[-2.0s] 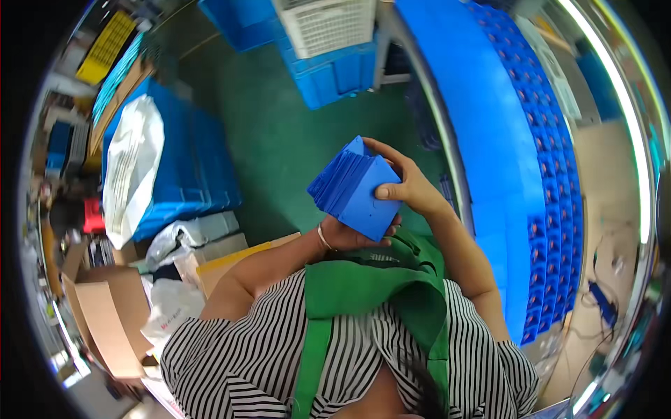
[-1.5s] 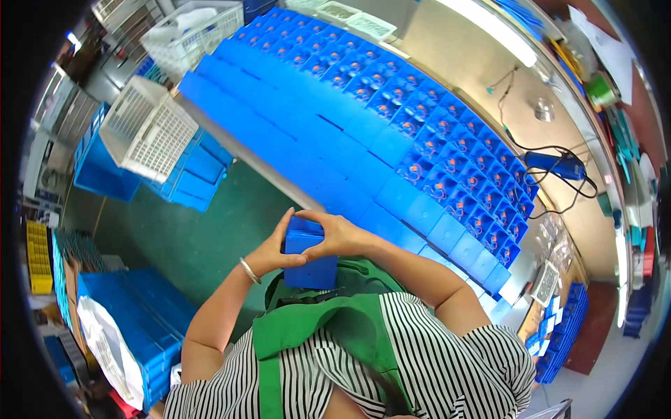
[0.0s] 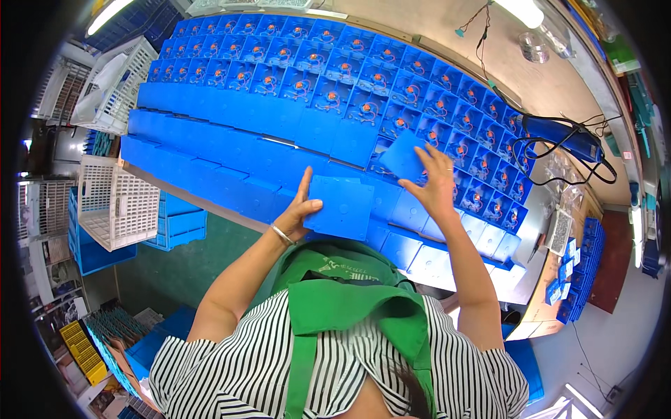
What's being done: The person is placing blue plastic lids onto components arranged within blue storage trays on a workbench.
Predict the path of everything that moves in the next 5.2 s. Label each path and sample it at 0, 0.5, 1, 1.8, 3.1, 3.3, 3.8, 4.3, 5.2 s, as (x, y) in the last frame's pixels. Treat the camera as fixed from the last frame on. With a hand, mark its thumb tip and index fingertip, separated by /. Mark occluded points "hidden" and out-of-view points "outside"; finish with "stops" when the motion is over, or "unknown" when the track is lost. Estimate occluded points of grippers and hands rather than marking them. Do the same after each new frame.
stack of blue plastic lids: (340, 207) (345, 209) (346, 209) (355, 220) (366, 211) (366, 209) (385, 214) (393, 221) (394, 225)
blue square plastic lid: (405, 156) (387, 159) stops
left hand: (321, 204)/(314, 170) (327, 207)/(325, 182) (329, 207)/(327, 182) (342, 219)/(332, 191) (359, 208)/(344, 187) (358, 207)/(344, 185) (372, 208)/(367, 183) (385, 216)/(368, 192) (387, 220)/(370, 199)
right hand: (405, 181)/(420, 149) (392, 184)/(393, 153) (393, 179)/(391, 148) (380, 155)/(390, 131) (419, 189)/(425, 159) (418, 191)/(424, 161) (423, 181)/(431, 150) (422, 201)/(430, 165) (448, 201)/(452, 174)

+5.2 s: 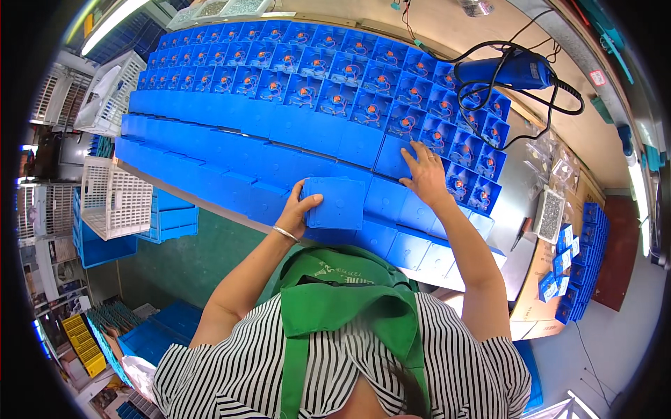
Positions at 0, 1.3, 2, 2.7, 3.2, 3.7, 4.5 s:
stack of blue plastic lids: (334, 204) (371, 204) (374, 212) (385, 208) (396, 216) (395, 215) (423, 212)
blue square plastic lid: hidden (408, 190) (422, 170) (427, 170) stops
blue square plastic lid: hidden hidden hidden (424, 214) (454, 183) (450, 182) (473, 186)
left hand: (320, 196)/(313, 180) (363, 198)/(349, 183) (363, 204)/(355, 186) (389, 203)/(374, 184) (388, 209)/(372, 190) (387, 209)/(373, 189) (420, 205)/(401, 186)
right hand: (403, 182)/(403, 151) (419, 217)/(418, 181) (427, 193)/(428, 163) (426, 240)/(426, 203) (456, 205)/(458, 176) (454, 204)/(455, 177) (478, 219)/(487, 189)

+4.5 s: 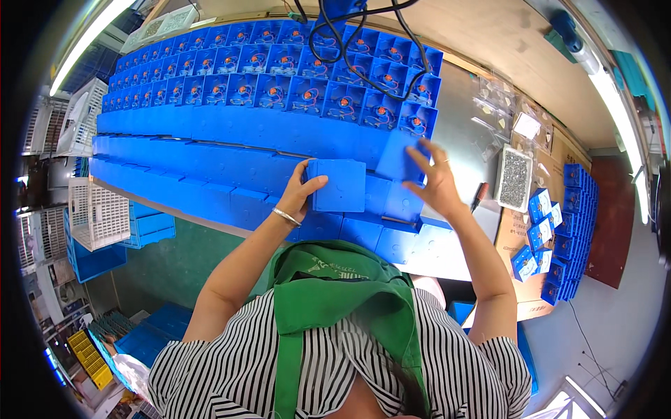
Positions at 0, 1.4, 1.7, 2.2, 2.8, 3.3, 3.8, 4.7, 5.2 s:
stack of blue plastic lids: (338, 185) (334, 183) (334, 189) (335, 188) (321, 179) (321, 189) (322, 187) (305, 195) (272, 185)
blue square plastic lid: hidden hidden hidden hidden (348, 174) (380, 112) (378, 112) (381, 114) (369, 107)
left hand: (325, 178)/(315, 161) (322, 176)/(311, 160) (322, 183)/(311, 168) (322, 182)/(311, 167) (326, 170)/(314, 155) (306, 183)/(298, 170) (307, 180)/(299, 166) (289, 187)/(288, 169) (260, 178)/(261, 161)
right hand: (407, 187)/(409, 151) (412, 157)/(417, 122) (423, 145)/(422, 115) (420, 145)/(418, 115) (365, 204)/(348, 168) (392, 134)/(385, 103) (388, 134)/(381, 104) (392, 123)/(388, 93) (318, 169)/(319, 139)

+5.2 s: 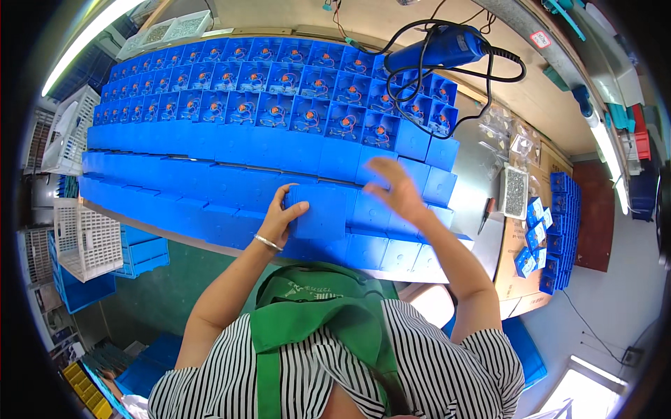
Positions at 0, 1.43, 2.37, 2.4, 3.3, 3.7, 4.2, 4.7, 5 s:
stack of blue plastic lids: (317, 212) (304, 204) (302, 207) (302, 208) (279, 187) (286, 198) (288, 199) (265, 190) (273, 194)
blue square plastic lid: hidden hidden hidden hidden (311, 175) (347, 120) (346, 123) (350, 119) (350, 119)
blue square plastic lid: hidden hidden hidden hidden hidden hidden hidden (286, 183) (310, 143)
left hand: (308, 205)/(299, 186) (292, 196)/(284, 184) (290, 198)/(285, 185) (288, 200)/(284, 186) (278, 179)/(268, 167) (275, 192)/(266, 180) (277, 193)/(269, 181) (269, 181)/(261, 170) (260, 189)/(251, 178)
right hand: (364, 195)/(366, 166) (386, 154)/(384, 124) (401, 142)/(402, 118) (403, 146)/(404, 121) (326, 203)/(317, 164) (353, 142)/(354, 111) (353, 144)/(351, 114) (300, 206)/(281, 169) (320, 157)/(309, 122)

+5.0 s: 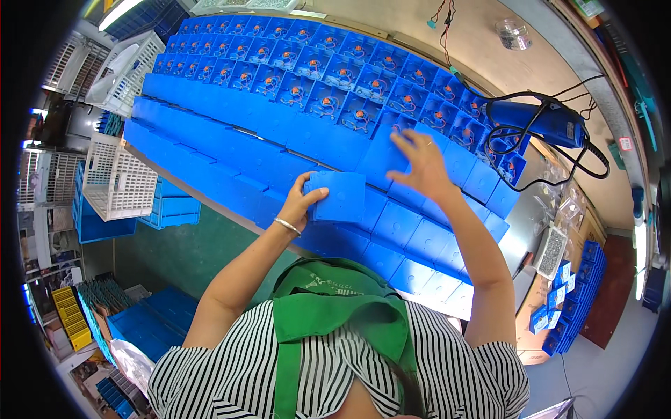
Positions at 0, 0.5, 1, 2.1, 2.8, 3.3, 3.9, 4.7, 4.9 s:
stack of blue plastic lids: (338, 197) (330, 194) (322, 191) (298, 175) (286, 176) (277, 166) (261, 163) (248, 153) (245, 148)
blue square plastic lid: (386, 157) (391, 128) (388, 128) hidden hidden (396, 130) stops
blue square plastic lid: hidden hidden hidden (351, 104) (367, 120) (361, 114) stops
blue square plastic lid: hidden hidden hidden hidden hidden (284, 151) (331, 105) (324, 99) (324, 99)
blue square plastic lid: hidden hidden hidden hidden hidden hidden hidden (250, 141) (263, 135)
right hand: (394, 175)/(393, 138) (396, 153)/(398, 121) (397, 151)/(399, 119) (349, 136)/(357, 97) (371, 140)/(373, 110) (295, 178)/(291, 135) (340, 128)/(339, 97) (267, 155)/(262, 114) (277, 163)/(266, 127)

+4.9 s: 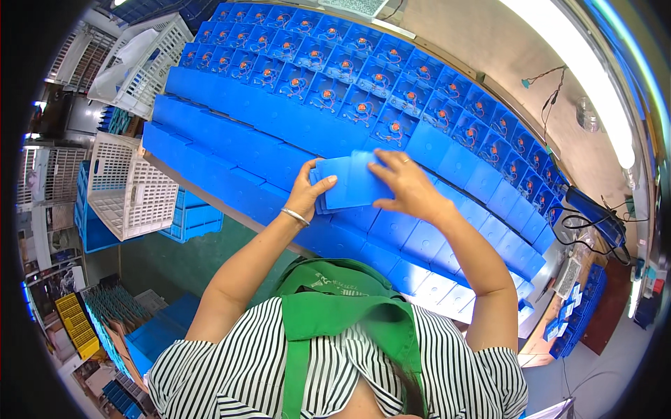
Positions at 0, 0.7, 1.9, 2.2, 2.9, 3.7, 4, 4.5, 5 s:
stack of blue plastic lids: (334, 184) (332, 188) (310, 175) (290, 163) (286, 161) (263, 152) (268, 157) stops
blue square plastic lid: (369, 178) (395, 127) (394, 121) stops
blue square plastic lid: hidden hidden hidden (305, 151) (361, 107) (349, 102) hidden hidden hidden
blue square plastic lid: hidden hidden hidden hidden hidden (287, 140) (336, 95) stops
left hand: (335, 179)/(324, 162) (323, 182)/(316, 166) (296, 167)/(293, 152) (296, 154)/(289, 141) (272, 152)/(277, 139) (264, 142)/(261, 134) (259, 148)/(258, 141) stops
right hand: (378, 208)/(369, 167) (397, 151)/(402, 118) (375, 124)/(394, 95) (325, 187)/(315, 147) (373, 136)/(373, 104) (297, 164)/(287, 122) (342, 116)/(342, 80) (345, 120)/(342, 88) (345, 113)/(342, 84)

